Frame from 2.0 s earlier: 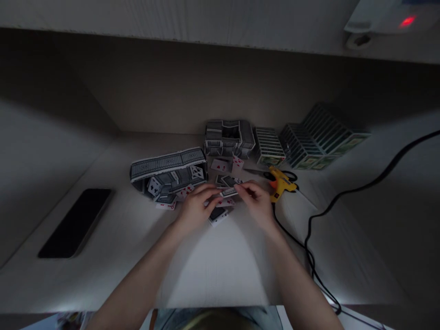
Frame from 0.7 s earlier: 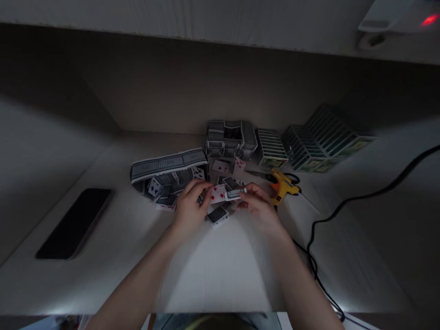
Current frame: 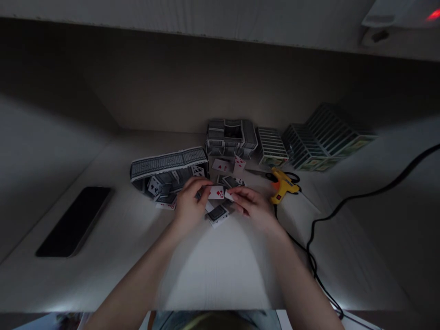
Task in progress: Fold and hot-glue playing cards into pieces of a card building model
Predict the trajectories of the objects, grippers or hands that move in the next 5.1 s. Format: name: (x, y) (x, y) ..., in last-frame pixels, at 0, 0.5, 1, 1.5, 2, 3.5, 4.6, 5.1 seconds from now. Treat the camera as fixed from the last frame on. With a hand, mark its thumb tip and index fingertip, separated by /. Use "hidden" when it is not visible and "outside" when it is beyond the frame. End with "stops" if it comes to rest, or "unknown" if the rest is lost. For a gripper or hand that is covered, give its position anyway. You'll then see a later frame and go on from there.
ten of diamonds card piece: (216, 192) (217, 196) (218, 197) (218, 197) (218, 199) (219, 209) (225, 216) (227, 216)
left hand: (208, 189)/(213, 186) (210, 190)/(214, 187) (211, 192)/(216, 190) (211, 191)/(215, 189) (213, 191)/(215, 191) (224, 200)/(222, 200) (231, 204)/(231, 216) (233, 206)/(230, 219)

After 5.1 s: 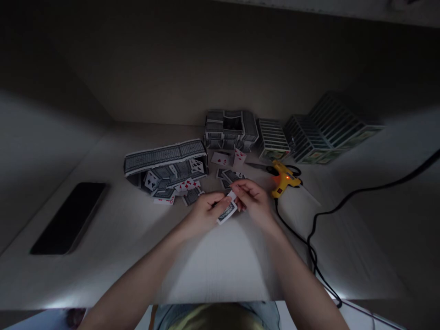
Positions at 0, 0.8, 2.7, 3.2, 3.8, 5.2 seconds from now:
yellow hot glue gun: (284, 178) (284, 178) (293, 172) (277, 170) (254, 188) hidden
ten of diamonds card piece: (226, 211) (231, 182) stops
narrow red-pip card strip: (232, 196) (238, 188) stops
heart card piece: (221, 159) (221, 159) hidden (211, 176) (214, 180) (215, 176)
left hand: (233, 201)/(229, 213) (203, 179)/(201, 188) (228, 156)/(227, 157) (208, 175)/(206, 178) (211, 179)/(208, 186) (212, 178)/(209, 186)
right hand: (235, 188)/(232, 189) (248, 181)/(250, 170) (281, 181)/(280, 185) (264, 184)/(263, 176) (238, 195)/(240, 196) unknown

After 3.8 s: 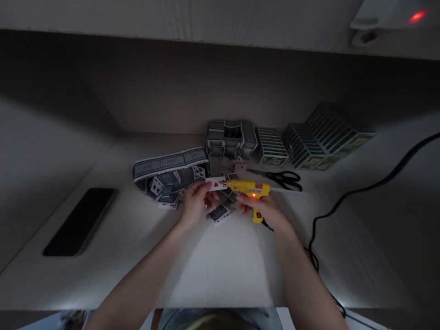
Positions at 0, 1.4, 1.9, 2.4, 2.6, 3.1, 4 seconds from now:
yellow hot glue gun: (253, 191) hidden (286, 186) stops
heart card piece: (216, 184) (217, 181) (219, 184) (221, 185) (221, 186) (225, 190) (205, 178)
left hand: (213, 183)/(210, 190) (214, 182)/(211, 190) (216, 183)/(213, 191) (218, 184)/(215, 192) (218, 184)/(216, 193) (223, 187)/(220, 196) (202, 177)/(199, 172)

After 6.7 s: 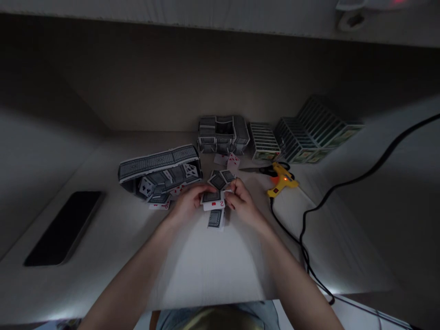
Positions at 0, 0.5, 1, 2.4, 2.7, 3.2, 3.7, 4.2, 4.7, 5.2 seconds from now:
heart card piece: (213, 200) (209, 207) (212, 216) (228, 216) (224, 198) (224, 177) stops
narrow white card strip: (223, 195) (220, 199) (218, 205) (230, 200) (232, 188) hidden hidden hidden hidden hidden
wide diamond card piece: (234, 161) (234, 161) (234, 161) (234, 161) (234, 161) (234, 161) (234, 161) (225, 157) (218, 152) (215, 182)
left hand: (209, 189)/(215, 191) (217, 198)/(217, 199) (218, 208)/(215, 211) (231, 206)/(223, 219) (215, 190)/(215, 200) (184, 177)/(183, 178) (199, 184)/(195, 192) (202, 188)/(200, 198) (204, 191)/(201, 199) (207, 190)/(208, 180)

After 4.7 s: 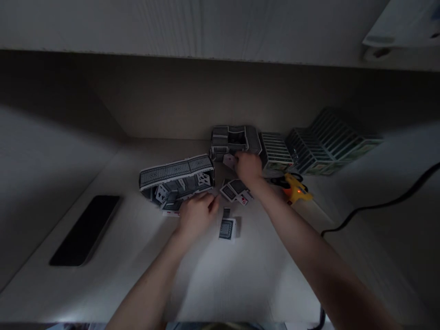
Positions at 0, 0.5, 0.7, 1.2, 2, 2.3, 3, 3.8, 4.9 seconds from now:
yellow hot glue gun: (296, 190) (296, 190) (296, 190) (298, 192) (268, 186) (258, 192) (256, 201) (258, 201) (267, 197)
wide diamond card piece: (230, 161) (229, 192) (224, 200) (225, 199) (219, 192) (219, 194) hidden (223, 198) (221, 195)
left hand: (218, 200)/(214, 208) (221, 200)/(222, 189) (216, 203)/(226, 193) (215, 204)/(224, 193) (209, 191)/(212, 197) (209, 192)/(211, 197) unknown
right hand: (238, 159)/(236, 161) (226, 195)/(227, 203) (248, 199)/(251, 215) (290, 198)/(292, 213) (261, 197)/(258, 194) (255, 207)/(248, 202) (248, 205)/(247, 213) (250, 204)/(252, 215) (258, 200)/(257, 207)

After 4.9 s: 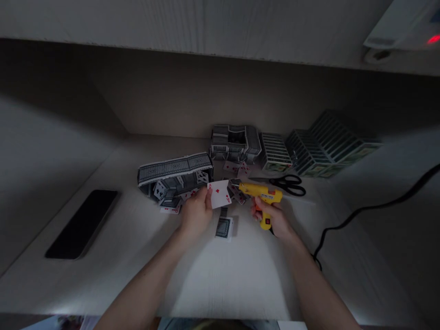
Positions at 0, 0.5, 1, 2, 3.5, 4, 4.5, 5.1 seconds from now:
yellow hot glue gun: (264, 196) (260, 199) (260, 197) (288, 193) stops
wide diamond card piece: (219, 193) (220, 194) (219, 194) (224, 197) (201, 181) (217, 195) stops
narrow diamond card strip: hidden hidden hidden hidden (221, 195) (230, 196) stops
left hand: (209, 193)/(210, 198) (211, 193)/(212, 199) (210, 193)/(211, 199) (215, 197)/(215, 203) (196, 181)/(197, 190) (212, 192)/(212, 198) (213, 192)/(215, 193) (215, 193)/(216, 194)
right hand: (255, 199)/(255, 206) (250, 202)/(252, 212) (251, 201)/(254, 211) (291, 193)/(292, 208) (224, 198)/(227, 201) (235, 196)/(236, 203) (236, 194)/(238, 200) (236, 195)/(239, 199)

